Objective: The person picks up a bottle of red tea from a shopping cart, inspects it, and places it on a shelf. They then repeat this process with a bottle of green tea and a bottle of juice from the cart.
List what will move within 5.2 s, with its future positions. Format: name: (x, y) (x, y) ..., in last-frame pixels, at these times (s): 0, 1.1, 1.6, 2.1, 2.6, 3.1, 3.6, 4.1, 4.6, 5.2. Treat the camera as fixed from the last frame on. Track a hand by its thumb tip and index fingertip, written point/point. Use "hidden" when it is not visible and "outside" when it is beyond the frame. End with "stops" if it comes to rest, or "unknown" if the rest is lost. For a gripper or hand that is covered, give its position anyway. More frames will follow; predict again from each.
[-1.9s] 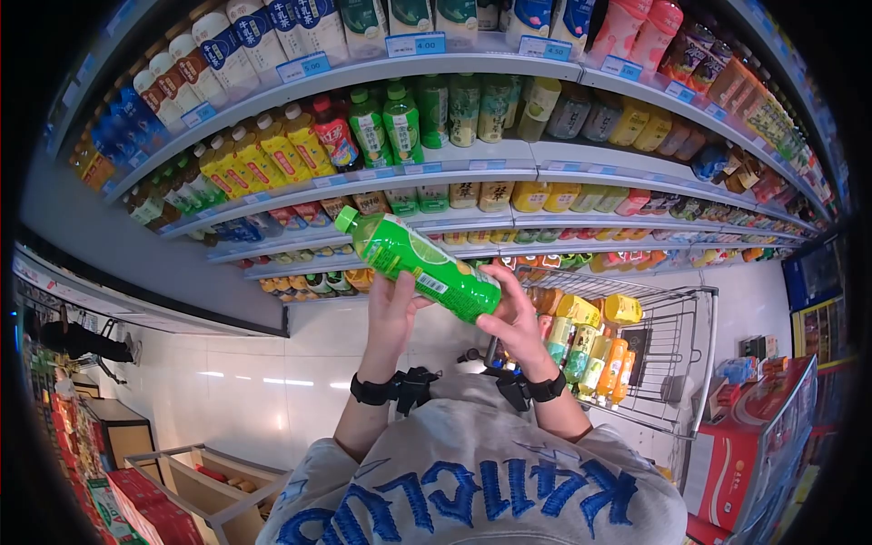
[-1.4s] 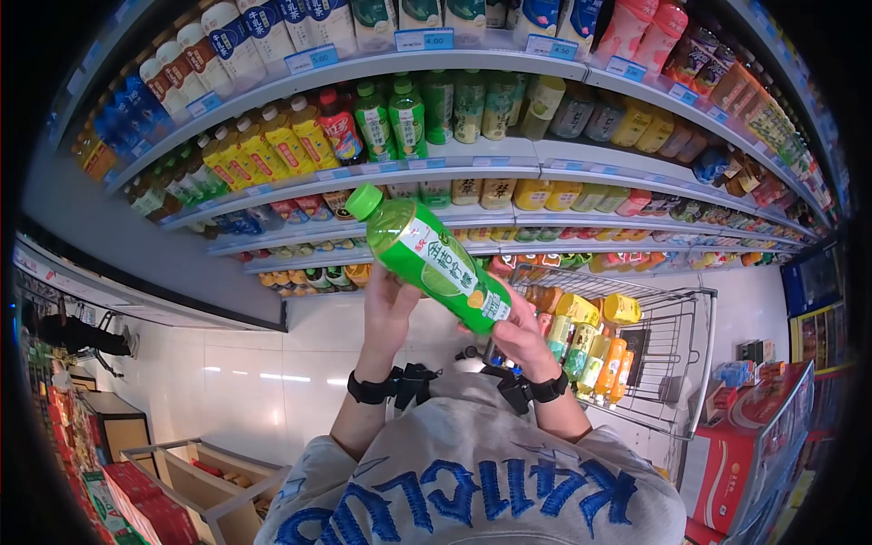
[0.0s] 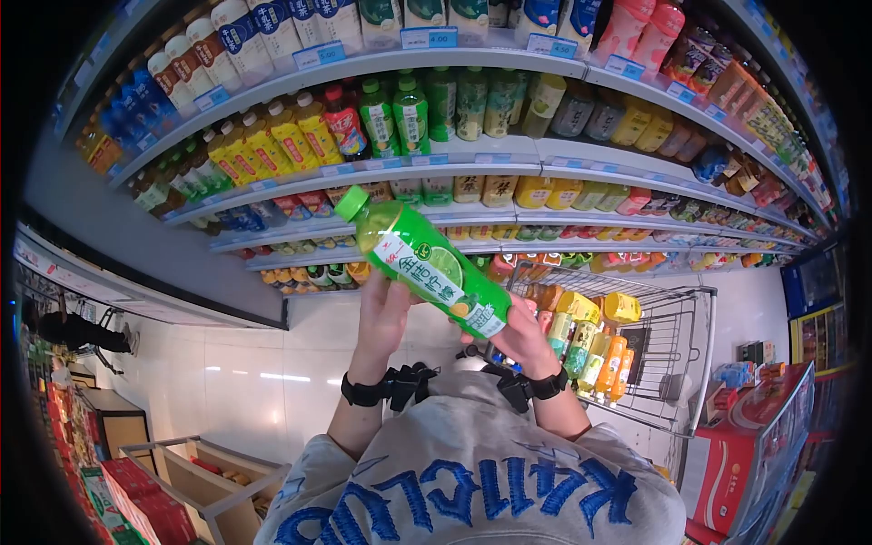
bright green kumquat lemon drink bottle: (428, 266) (418, 275) (467, 307) (447, 281) (463, 282) (488, 288) (474, 208) (453, 126) (452, 117) (445, 116)
left hand: (397, 281)/(405, 252) (400, 280)/(401, 251) (460, 342)/(456, 267) (433, 274)/(395, 214) (426, 264)/(447, 258) (459, 249)/(461, 231) (474, 215)/(455, 174) (445, 159)/(430, 135) (449, 157)/(434, 140) (453, 155)/(437, 144)
right hand: (517, 305)/(465, 284) (462, 349)/(463, 287) (447, 342)/(452, 288) (470, 360)/(480, 285) (494, 351)/(506, 266) (533, 324)/(528, 274) (470, 266)/(475, 220) (444, 144)/(454, 119) (445, 144)/(460, 120) (445, 147)/(462, 126)

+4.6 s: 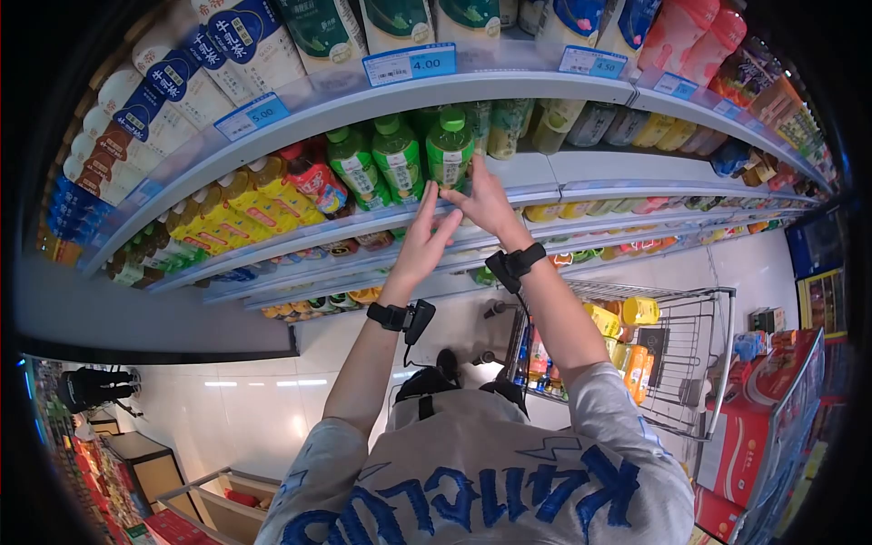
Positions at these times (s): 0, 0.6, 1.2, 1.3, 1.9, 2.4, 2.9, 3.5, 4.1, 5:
plum green tea bottle: (580, 358) (580, 358) (580, 358) (580, 358) (580, 358) (593, 358) (604, 363) (579, 377) (470, 343) (501, 342)
left hand: (455, 214)/(431, 185) (459, 210)/(435, 188) (524, 310)/(526, 302) (540, 322)/(538, 317) (587, 373)/(578, 367) (600, 373)/(591, 373) (596, 381)/(590, 361) (558, 417)/(558, 340) (462, 379)/(463, 334) (516, 368)/(518, 332)
right hand: (447, 191)/(462, 154) (448, 196)/(464, 160) (528, 372)/(540, 358) (533, 390)/(542, 380) (577, 397)/(585, 393) (578, 394)/(591, 383) (641, 369)/(615, 372) (637, 370)/(606, 357) (546, 371)/(486, 370) (540, 411)/(547, 362)

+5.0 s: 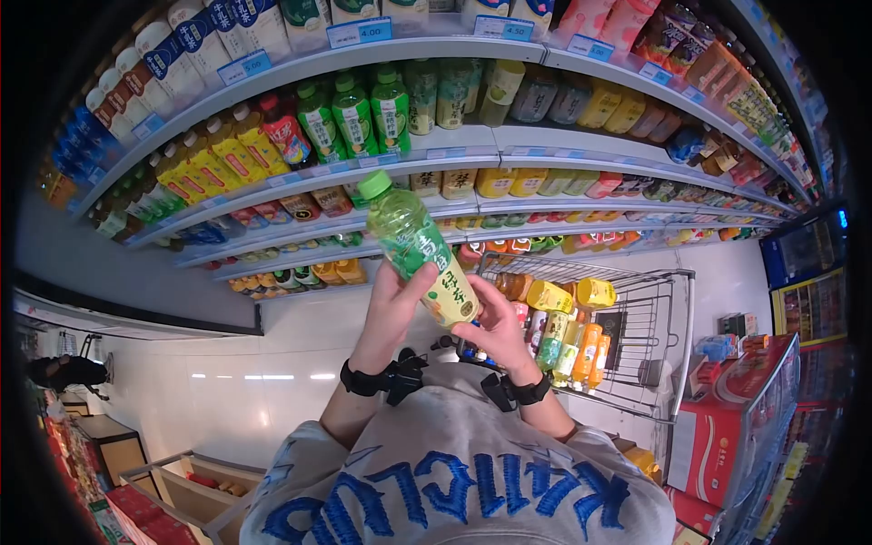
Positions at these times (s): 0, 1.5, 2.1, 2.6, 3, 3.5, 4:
plum green tea bottle: (420, 253) (417, 279) (423, 273) (427, 276) (408, 274) (424, 262) (429, 288)
left hand: (426, 264)/(432, 238) (404, 290)/(400, 260) (409, 288)/(405, 257) (393, 286)/(401, 250) (392, 286)/(395, 250) (393, 277)/(401, 247) (420, 321)/(418, 268)
right hand: (458, 324)/(465, 277) (481, 333)/(479, 282) (467, 341)/(476, 279) (499, 341)/(456, 316) (450, 345)/(465, 277) (459, 343)/(468, 275) (438, 353)/(442, 285)

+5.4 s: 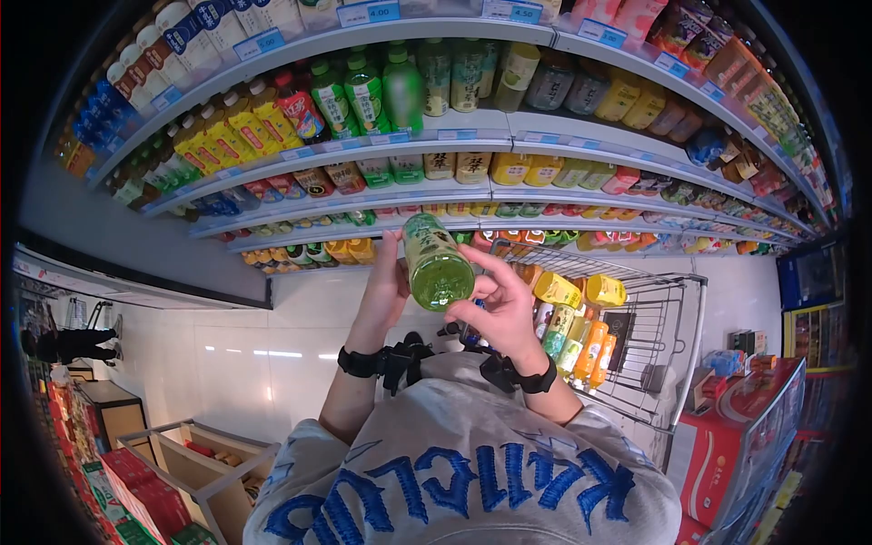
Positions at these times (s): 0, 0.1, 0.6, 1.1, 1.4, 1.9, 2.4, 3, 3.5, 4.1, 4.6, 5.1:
plum green tea bottle: (435, 262) (429, 261) (442, 212) (448, 112) (439, 93) stops
plum green tea bottle: (557, 331) (557, 331) (557, 331) (557, 331) (557, 331) (557, 331) (557, 331) (557, 331) (563, 336) (567, 335) (571, 322) (521, 297)
left hand: (385, 234)/(417, 226) (392, 226)/(417, 213) (436, 227)/(419, 185) (444, 151)/(422, 112) (447, 137)/(419, 100) (451, 147)/(425, 117) (459, 164)/(442, 138) (527, 313)/(524, 302) (563, 332)/(559, 320) (576, 319)/(567, 318) (551, 318)/(537, 301) (530, 308)/(523, 272)
right hand: (449, 310)/(462, 244) (451, 309)/(461, 247) (436, 270)/(445, 220) (444, 135)/(457, 97) (435, 117)/(447, 87) (434, 120)/(448, 98) (467, 155)/(495, 121) (536, 344)/(540, 340) (551, 365)/(560, 364) (567, 368)/(574, 360) (594, 324)/(598, 307) (558, 299)/(565, 262)

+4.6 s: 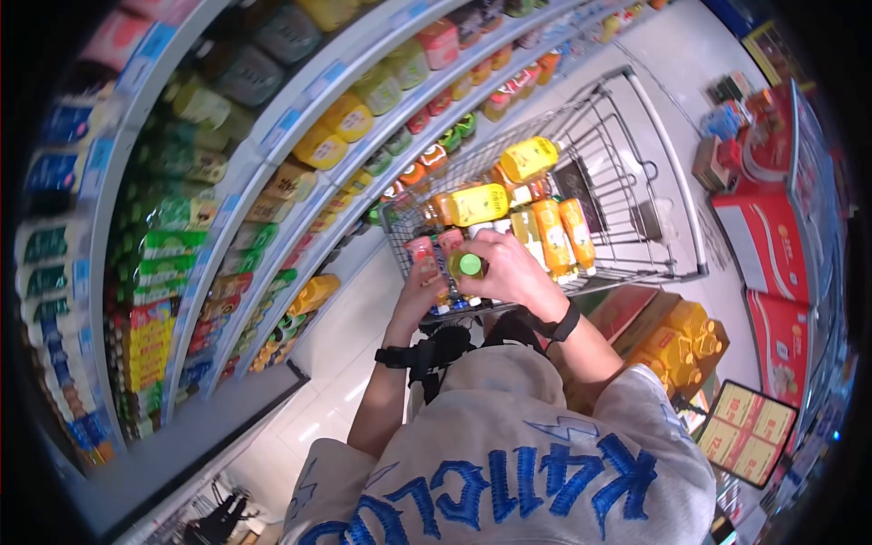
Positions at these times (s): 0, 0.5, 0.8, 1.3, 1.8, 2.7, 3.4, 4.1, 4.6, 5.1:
plum green tea bottle: (467, 268) (362, 324) (319, 352) (276, 363) (258, 375) (253, 377) (247, 368) (241, 355) (250, 358) (246, 362)
left hand: (448, 276)/(432, 259) (362, 342)/(334, 309) (283, 365)/(278, 341) (252, 414)/(231, 379) (224, 404)/(217, 371) (211, 408)/(214, 371) (209, 409)/(212, 363) (209, 401)/(214, 358) (216, 391)/(220, 363) (211, 394)/(215, 357)
right hand: (470, 279)/(463, 253) (357, 336)/(342, 282) (353, 387)/(333, 343) (298, 386)/(293, 372) (288, 408)/(282, 371) (304, 425)/(282, 388) (300, 414)/(279, 375) (293, 418)/(273, 374) (298, 390)/(287, 353) (300, 416)/(268, 371)

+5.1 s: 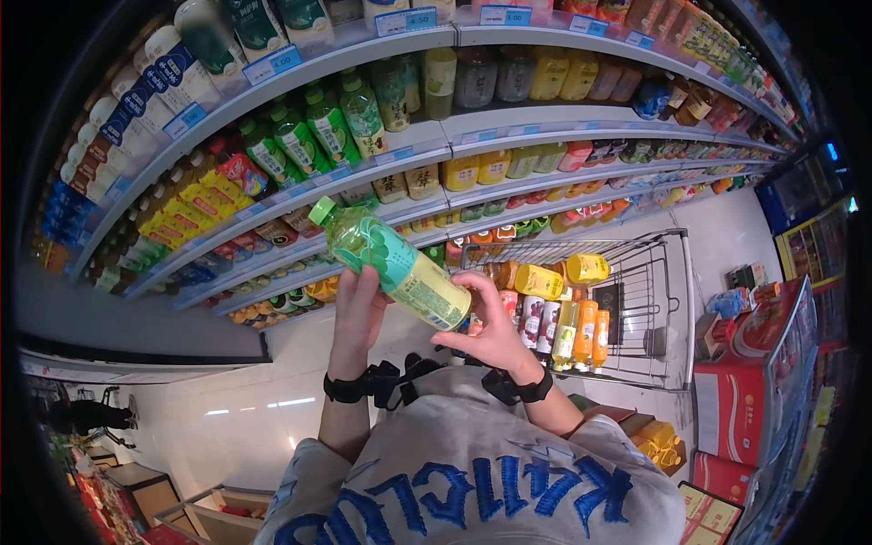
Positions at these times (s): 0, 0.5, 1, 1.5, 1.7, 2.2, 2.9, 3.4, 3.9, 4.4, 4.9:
plum green tea bottle: (396, 267) (399, 249) (426, 281) (398, 278) (408, 281) (418, 278) (454, 185) (414, 120) (397, 108) stops
left hand: (362, 264)/(379, 240) (356, 255)/(368, 229) (431, 321)/(419, 254) (366, 251)/(356, 215) (349, 248)/(371, 225) (365, 254)/(391, 236) (445, 217)/(419, 176) (429, 163)/(394, 128) (421, 163)/(392, 138) (425, 169)/(397, 142) (469, 278)/(464, 272)
right hand: (436, 337)/(455, 277) (438, 323)/(454, 264) (428, 321)/(443, 264) (434, 359)/(431, 283) (436, 342)/(433, 278) (442, 318)/(441, 252) (453, 236)/(450, 193) (410, 137)/(414, 120) (403, 136)/(406, 108) (414, 138)/(423, 106) (518, 332)/(519, 329)

